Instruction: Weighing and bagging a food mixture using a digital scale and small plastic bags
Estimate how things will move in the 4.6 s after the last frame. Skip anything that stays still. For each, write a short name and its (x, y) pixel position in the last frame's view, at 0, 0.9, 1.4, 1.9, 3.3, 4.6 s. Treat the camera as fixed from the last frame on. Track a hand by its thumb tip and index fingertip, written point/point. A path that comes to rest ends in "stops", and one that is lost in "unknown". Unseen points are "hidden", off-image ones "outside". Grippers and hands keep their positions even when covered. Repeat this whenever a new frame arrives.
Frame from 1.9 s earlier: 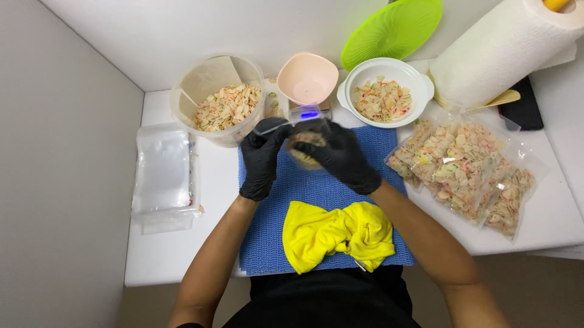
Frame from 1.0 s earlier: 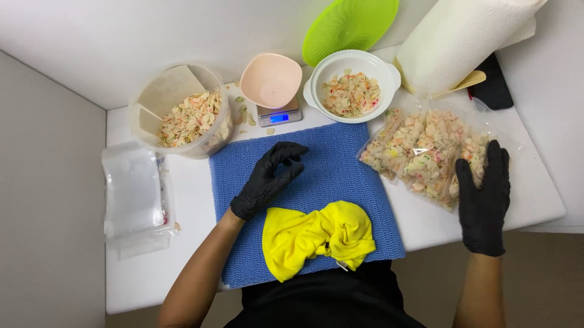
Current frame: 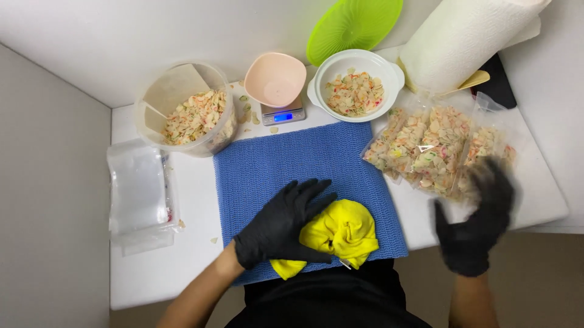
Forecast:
yellow cloth: (327, 236) (309, 216) stops
left hand: (330, 261)/(337, 194) (267, 153)/(257, 133) (227, 121)/(212, 95) (211, 114)/(205, 90) (284, 82)/(291, 67) (210, 109)/(200, 90)
right hand: (436, 197)/(471, 169) (300, 149)/(296, 129) (277, 175)/(278, 169) (278, 176)/(278, 170) stops

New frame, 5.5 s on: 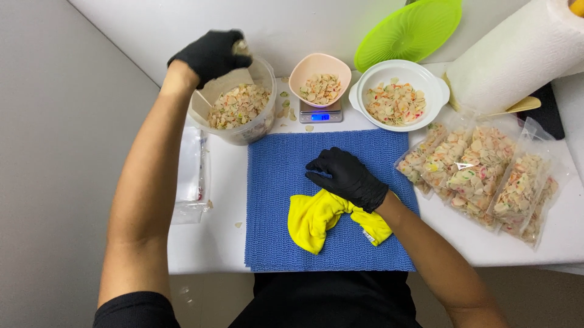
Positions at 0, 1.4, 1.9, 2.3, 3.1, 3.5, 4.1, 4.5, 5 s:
left hand: (250, 61)/(240, 55) (305, 123)/(298, 126) (263, 117)/(255, 102) (254, 119)/(248, 98) (260, 64)/(264, 55) (319, 82)/(325, 50) (309, 122)/(297, 141) (304, 120)/(300, 131) (329, 86)/(324, 73)

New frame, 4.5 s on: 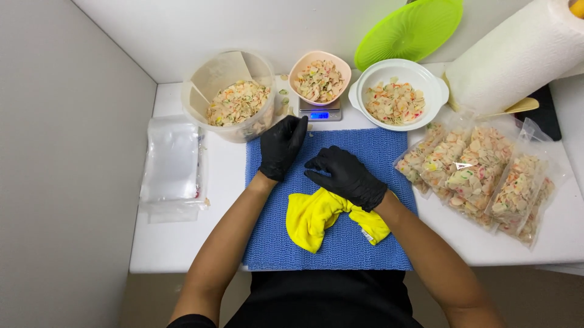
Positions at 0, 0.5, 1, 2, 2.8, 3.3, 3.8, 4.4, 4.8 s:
left hand: (306, 119)/(301, 130) (330, 85)/(326, 73) (349, 53)/(358, 54) (357, 76)/(359, 69) (377, 61)/(388, 63) (390, 83)/(401, 71) (404, 84)/(398, 86) (401, 84)/(406, 83) (400, 83)/(406, 78)

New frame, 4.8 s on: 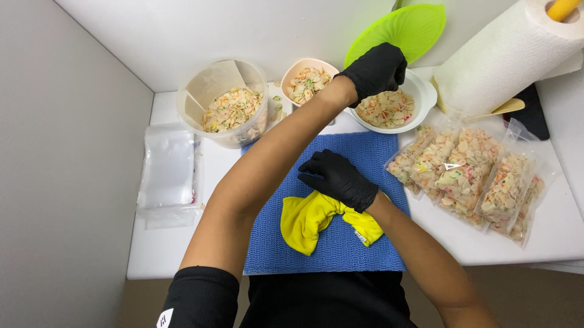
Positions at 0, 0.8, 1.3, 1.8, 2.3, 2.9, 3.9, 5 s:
left hand: (390, 85)/(396, 80) (388, 88)/(379, 70) (302, 171)/(291, 162) (324, 82)/(319, 68) (315, 65)/(329, 54) (314, 82)/(317, 73) (313, 136)/(316, 121) (290, 131)/(288, 133)

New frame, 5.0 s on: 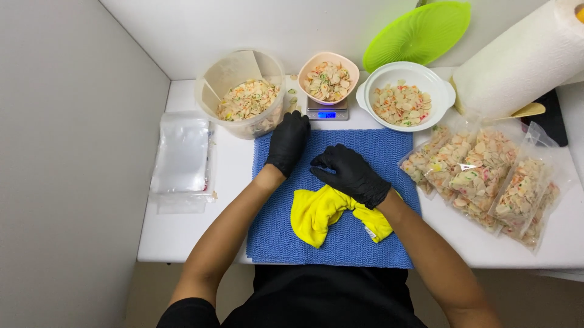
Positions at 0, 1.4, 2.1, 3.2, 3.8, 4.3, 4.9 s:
empty clear plastic bag: (182, 155) (326, 150) (309, 127) (309, 133) (315, 133) (324, 139) (329, 179)
left hand: (304, 125)/(302, 127) (301, 142)/(311, 154) (326, 128)/(315, 132) (329, 143)/(321, 139) (333, 141)/(326, 149) (326, 146)/(313, 153) (316, 181)/(307, 193)
right hand: (313, 169)/(314, 165) (357, 130)/(357, 116) (323, 151)/(327, 138) (318, 153)/(321, 136) (327, 147)/(323, 134) (327, 157)/(327, 158) (335, 193)/(336, 189)

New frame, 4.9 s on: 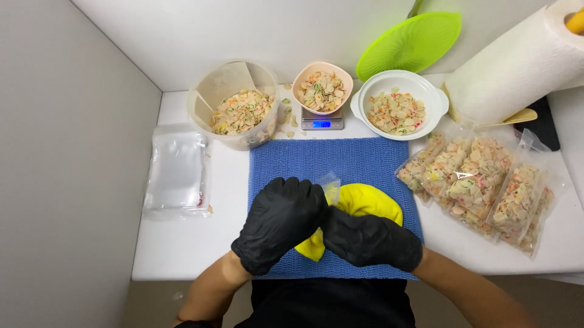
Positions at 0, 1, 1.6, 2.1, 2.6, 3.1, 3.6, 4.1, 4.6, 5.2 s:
yellow cloth: (345, 216) (345, 216) (339, 220) (331, 243) (333, 245) (333, 245) (323, 264) (322, 257) stops
small pink bowl: (322, 88) (322, 88) (322, 88) (322, 88) (322, 88) (322, 88) (322, 88) (321, 90) (317, 157) (323, 161)
empty clear plastic bag: (327, 193) (331, 198) (270, 171) (266, 172) (262, 177) (260, 178) (265, 177) (270, 170) (254, 164) (255, 161)
left hand: (314, 196)/(304, 209) (333, 235)/(348, 182) (288, 135)/(294, 115) (267, 131)/(289, 117) (272, 136)/(285, 117) (262, 138)/(288, 117) (261, 142)/(284, 117) (286, 171)/(285, 119) (243, 166)/(256, 106) (245, 162)/(254, 103)
right hand: (333, 206)/(334, 202) (330, 216)/(322, 207) (339, 219)/(327, 197) (337, 269)/(314, 217) (304, 146)/(303, 127) (305, 227)/(292, 194) (309, 245)/(293, 234) (326, 117)/(324, 112) (342, 181)/(338, 180) (319, 241)/(311, 215)

